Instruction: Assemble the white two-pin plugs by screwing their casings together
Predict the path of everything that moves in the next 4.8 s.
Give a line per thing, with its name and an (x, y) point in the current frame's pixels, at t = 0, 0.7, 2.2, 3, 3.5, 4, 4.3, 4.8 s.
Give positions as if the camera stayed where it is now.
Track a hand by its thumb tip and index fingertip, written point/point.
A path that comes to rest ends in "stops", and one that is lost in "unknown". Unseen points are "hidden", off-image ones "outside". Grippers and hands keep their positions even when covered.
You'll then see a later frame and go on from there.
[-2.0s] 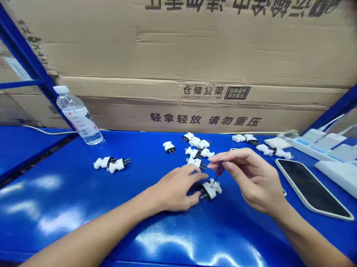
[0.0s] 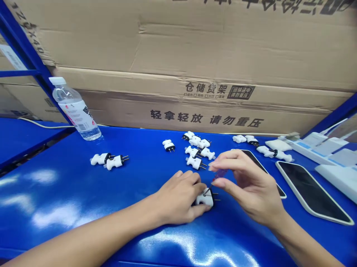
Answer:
small red-handled screwdriver: (214, 182) (216, 177) hidden (238, 187) hidden hidden hidden hidden
white two-pin plug: (205, 198) (204, 197) (200, 194) (193, 186) (193, 182) (194, 183) (196, 183) (197, 181)
left hand: (210, 209)/(204, 196) (209, 209)/(206, 192) (205, 205)/(203, 188) (199, 194)/(199, 181) (199, 193)/(199, 179) (200, 193)/(200, 181) (199, 193)/(204, 178) (178, 181)/(178, 168)
right hand: (215, 180)/(211, 167) (224, 171)/(214, 153) (240, 157)/(230, 149) (225, 169)/(216, 170) (211, 173)/(210, 174) (206, 179)/(208, 188) (207, 179)/(206, 188) (216, 169)/(209, 164)

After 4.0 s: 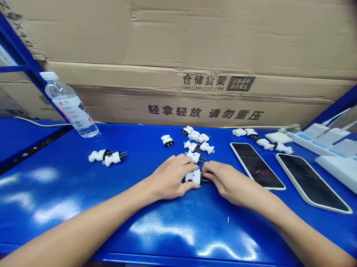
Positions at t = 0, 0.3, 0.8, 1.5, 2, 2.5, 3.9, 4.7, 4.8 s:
left hand: (200, 187)/(200, 174) (199, 186)/(203, 172) (177, 175)/(178, 163) (188, 174)/(188, 173) (184, 181)/(183, 177) (183, 181)/(182, 179) (192, 174)/(188, 175) (175, 171)/(175, 161) (175, 172)/(175, 159)
right hand: (206, 172)/(208, 181) (206, 173)/(205, 182) (215, 162)/(209, 158) (198, 177)/(195, 172) (202, 177)/(199, 166) (203, 182)/(201, 169) (201, 184)/(201, 171) (217, 158)/(214, 167) (216, 160)/(214, 168)

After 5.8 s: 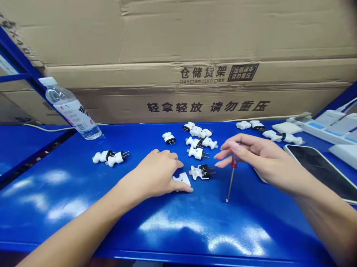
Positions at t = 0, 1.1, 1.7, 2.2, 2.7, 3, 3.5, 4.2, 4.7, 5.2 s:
small red-handled screwdriver: (234, 165) (238, 160) (239, 159) (241, 158) (243, 157) (244, 152) (246, 145) (239, 147) (230, 151) (224, 155)
white two-pin plug: (200, 172) (200, 172) (205, 177) (202, 175) (206, 176) (207, 176) (207, 177) (206, 178) (206, 180) (207, 181)
white plug casing half: (182, 180) (186, 159) (197, 169) (192, 165) (205, 175) (207, 176) hidden hidden hidden hidden
small metal screw: (227, 200) (226, 195) (227, 195) (227, 194) (227, 192) (225, 186) (221, 173) (215, 174) (206, 175) (207, 178)
left hand: (192, 188)/(182, 168) (187, 163)/(192, 150) (202, 173)/(206, 165) (197, 168)/(201, 158) (211, 182)/(214, 165) (212, 184)/(214, 164) (215, 187)/(214, 161) (213, 189)/(209, 164) (212, 190)/(210, 175) (211, 191)/(208, 176)
right hand: (229, 142)/(223, 150) (234, 136)/(227, 143) (236, 134)/(229, 142) (235, 134)/(230, 141) (238, 132)/(231, 138) (243, 127)/(234, 133) (251, 119)/(246, 126) (244, 124)/(237, 129) (232, 129)/(228, 135) (225, 136)/(221, 140)

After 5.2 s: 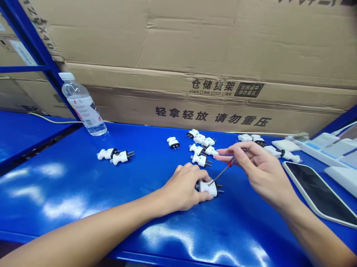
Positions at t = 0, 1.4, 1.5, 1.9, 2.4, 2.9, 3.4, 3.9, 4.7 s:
small red-handled screwdriver: (230, 165) (231, 167) (230, 168) (228, 170) (229, 171) (228, 171) (227, 170) (218, 179) (225, 171)
right hand: (232, 147)/(228, 150) (234, 157)/(232, 142) (234, 159)/(231, 144) (234, 163)/(226, 147) (233, 166)/(225, 148) (230, 164)/(223, 147) (222, 163)/(221, 146) (217, 173)/(217, 153) (230, 160)/(219, 144)

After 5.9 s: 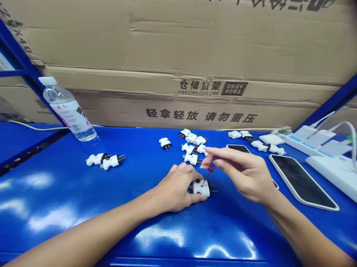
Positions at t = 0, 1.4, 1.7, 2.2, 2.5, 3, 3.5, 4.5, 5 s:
small red-handled screwdriver: (211, 170) (211, 171) (221, 158) (216, 158) (218, 158) (217, 163) (210, 173) (206, 177) (210, 177)
white two-pin plug: (201, 188) (202, 189) (198, 181) (197, 168) stops
white two-pin plug: (165, 142) (165, 142) (165, 142) (163, 150) (162, 155) (179, 181) (199, 191) stops
left hand: (207, 200)/(205, 183) (208, 200)/(203, 182) (203, 190)/(202, 172) (186, 163)/(180, 140) (175, 158)/(172, 157) (185, 197)/(183, 179) (208, 210)/(201, 189) (205, 206)/(203, 191) (205, 203)/(209, 187)
right hand: (215, 162)/(204, 150) (211, 163)/(203, 154) (225, 149)/(221, 137) (219, 153)/(215, 141) (221, 151)/(217, 141) (219, 156)/(217, 145) (212, 165)/(209, 154) (210, 171)/(198, 160) (212, 169)/(202, 156)

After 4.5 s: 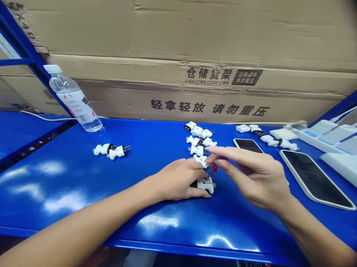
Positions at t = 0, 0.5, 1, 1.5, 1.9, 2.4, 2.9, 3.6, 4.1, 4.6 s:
small red-handled screwdriver: (214, 169) (218, 169) (217, 168) (218, 167) (219, 162) (218, 161) (219, 159) (220, 158) (219, 151) (234, 149)
white two-pin plug: (201, 161) (201, 161) (201, 161) (201, 161) (201, 161) (201, 161) (201, 161) (201, 161) (202, 152) (200, 152)
white two-pin plug: (205, 185) (208, 183) (211, 182) (212, 183) (213, 180) (211, 179) (209, 178) (210, 175) (206, 165) (204, 168)
left hand: (210, 197)/(208, 183) (210, 194)/(214, 180) (207, 199)/(209, 178) (206, 196)/(204, 180) (207, 193)/(205, 178) (207, 192)/(204, 177) (206, 190)/(204, 174) (205, 186)/(205, 170) (204, 174)/(201, 160) (201, 179)/(202, 164)
right hand: (218, 163)/(206, 151) (220, 161)/(210, 147) (214, 162)/(211, 144) (214, 163)/(211, 150) (223, 156)/(216, 136) (223, 154)/(214, 137) (225, 153)/(216, 137) (221, 154)/(219, 142) (227, 148)/(218, 139) (246, 140)/(242, 129)

